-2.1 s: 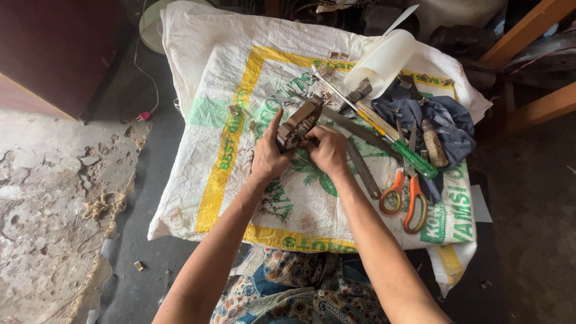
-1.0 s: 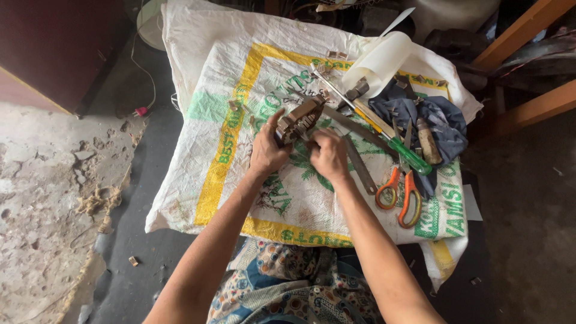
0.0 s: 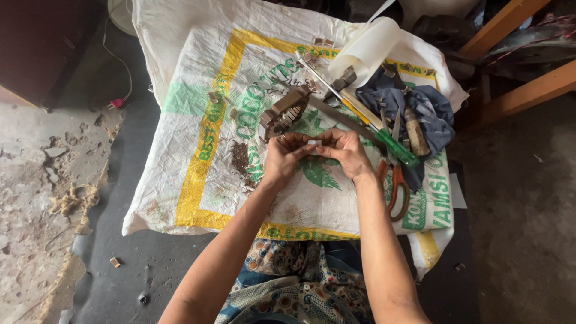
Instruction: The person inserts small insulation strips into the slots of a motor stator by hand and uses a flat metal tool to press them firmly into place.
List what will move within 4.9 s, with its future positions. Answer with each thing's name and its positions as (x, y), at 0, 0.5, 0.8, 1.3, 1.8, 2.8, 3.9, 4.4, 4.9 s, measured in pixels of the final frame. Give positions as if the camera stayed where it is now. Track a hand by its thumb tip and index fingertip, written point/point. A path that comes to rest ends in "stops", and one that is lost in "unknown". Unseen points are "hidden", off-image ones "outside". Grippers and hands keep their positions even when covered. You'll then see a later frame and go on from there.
small white insulation strip: (313, 143) (318, 143) (313, 148) (312, 148) (314, 150) (314, 150) (313, 152) stops
left hand: (311, 145)/(313, 142) (312, 143)/(312, 144) (309, 143)/(308, 148) (312, 152)/(310, 154) (315, 155)/(310, 155) (315, 154)/(310, 155) (313, 157)/(308, 156) (315, 156)/(308, 157) (310, 153)/(304, 156)

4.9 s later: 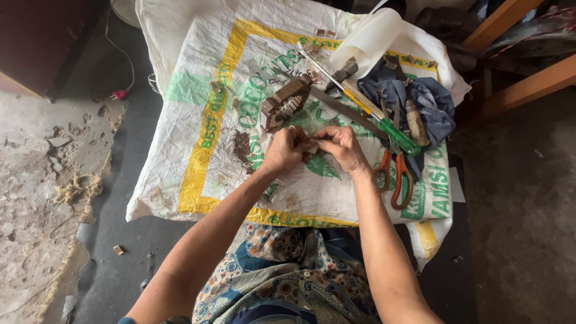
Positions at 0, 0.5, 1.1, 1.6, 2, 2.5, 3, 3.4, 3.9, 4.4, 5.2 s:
small white insulation strip: (311, 146) (309, 141) (312, 144) (312, 140) (314, 141) (319, 131) (315, 141) stops
left hand: (310, 144)/(304, 147) (310, 144)/(306, 145) (312, 145)/(306, 146) (310, 146)/(306, 143) (311, 139)/(310, 139) (314, 129)/(314, 134) (312, 131)/(312, 135) (314, 128)/(311, 138) (309, 131)/(310, 136) (313, 127)/(310, 137) (311, 131)/(309, 139)
right hand: (316, 143)/(313, 140) (310, 141)/(311, 138) (312, 139)/(314, 142) (312, 136)/(318, 143) (316, 131)/(318, 138) (321, 129)/(321, 132) (321, 136)/(322, 138) stops

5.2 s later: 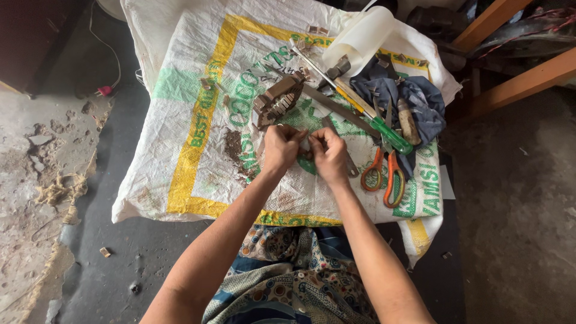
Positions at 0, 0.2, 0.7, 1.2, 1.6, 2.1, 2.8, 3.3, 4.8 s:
short flat metal tool: (347, 158) (347, 158) (347, 158) (347, 158) (339, 149) (336, 147) (345, 116) (337, 113) (331, 107)
left hand: (303, 132)/(301, 140) (301, 135)/(301, 138) (303, 136)/(302, 137) (308, 135)/(302, 138) (321, 136)/(306, 138) (300, 154)/(307, 147) (302, 158)/(315, 147) (312, 161)/(311, 146) (314, 165)/(311, 147)
right hand: (309, 137)/(309, 140) (308, 145)/(309, 147) (307, 144)/(308, 142) (320, 144)/(306, 141) (338, 150)/(345, 141) (340, 160)/(349, 149) (327, 129)/(334, 124) (318, 134)/(328, 119) (316, 136)/(324, 116)

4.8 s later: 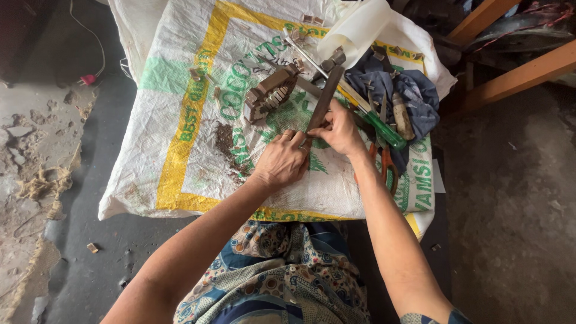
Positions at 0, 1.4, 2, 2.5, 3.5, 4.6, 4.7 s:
short flat metal tool: (325, 99) (312, 93) (316, 93) (343, 127) (330, 146) (320, 148) (321, 149)
left hand: (307, 158)/(304, 141) (305, 160)/(304, 146) (305, 158)/(302, 146) (290, 148)/(300, 108) (290, 152)/(293, 111) stops
right hand: (309, 129)/(317, 108) (308, 124)/(313, 105) (305, 125)/(312, 106) (316, 136)/(315, 134) (319, 141)/(317, 142) (315, 141)/(317, 143) (311, 141)/(315, 146)

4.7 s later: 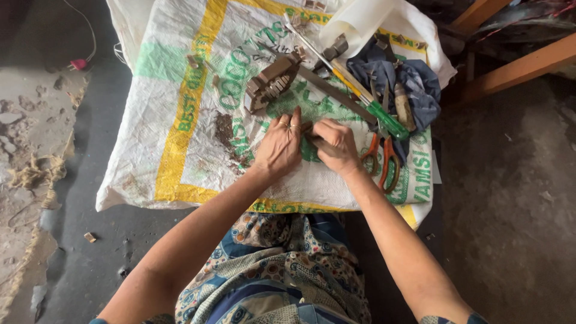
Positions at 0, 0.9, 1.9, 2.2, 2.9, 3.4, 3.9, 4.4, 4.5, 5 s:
short flat metal tool: (322, 140) (334, 97) (319, 94) stops
left hand: (290, 145)/(295, 105) (284, 132)/(294, 101) (306, 131)/(305, 131) (307, 136)/(304, 135) (312, 135)/(305, 135) (312, 136)/(302, 136) (307, 132)/(302, 135) (307, 131)/(302, 134) (306, 130)/(303, 133) (307, 128)/(303, 129)
right hand: (312, 132)/(316, 138) (341, 116)/(354, 100) (312, 134)/(311, 128) (311, 137)/(312, 131) (311, 134)/(311, 130) (310, 136)/(312, 131) (311, 135)/(313, 130) (314, 130)/(311, 128) (308, 129)/(310, 129) (312, 122)/(312, 125)

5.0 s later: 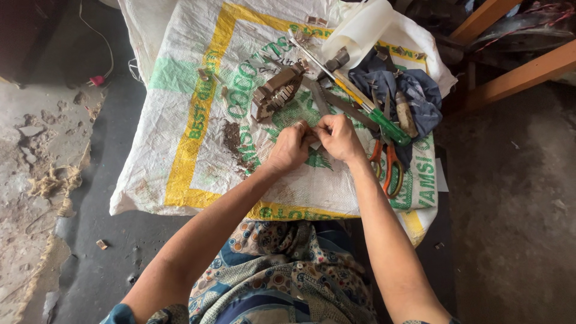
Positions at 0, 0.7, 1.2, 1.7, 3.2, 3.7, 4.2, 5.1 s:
short flat metal tool: (320, 100) (320, 100) (320, 100) (320, 100) (320, 100) (320, 100) (324, 107) (345, 105)
small white insulation strip: (315, 144) (315, 143) (317, 136) (311, 138) (316, 137) (319, 135) (319, 129) (313, 136)
left hand: (312, 136)/(308, 137) (313, 137)/(306, 138) (316, 142)/(313, 136) (308, 132)/(311, 129) (313, 129)/(312, 133) (318, 124)/(310, 131) (317, 124)/(311, 125) (303, 151)/(317, 137)
right hand: (316, 130)/(317, 133) (320, 132)/(317, 135) (319, 126)/(318, 130) (317, 135)/(316, 135) (315, 137)/(318, 138) (318, 136)/(319, 137) (332, 128)/(339, 117) (323, 132)/(327, 123)

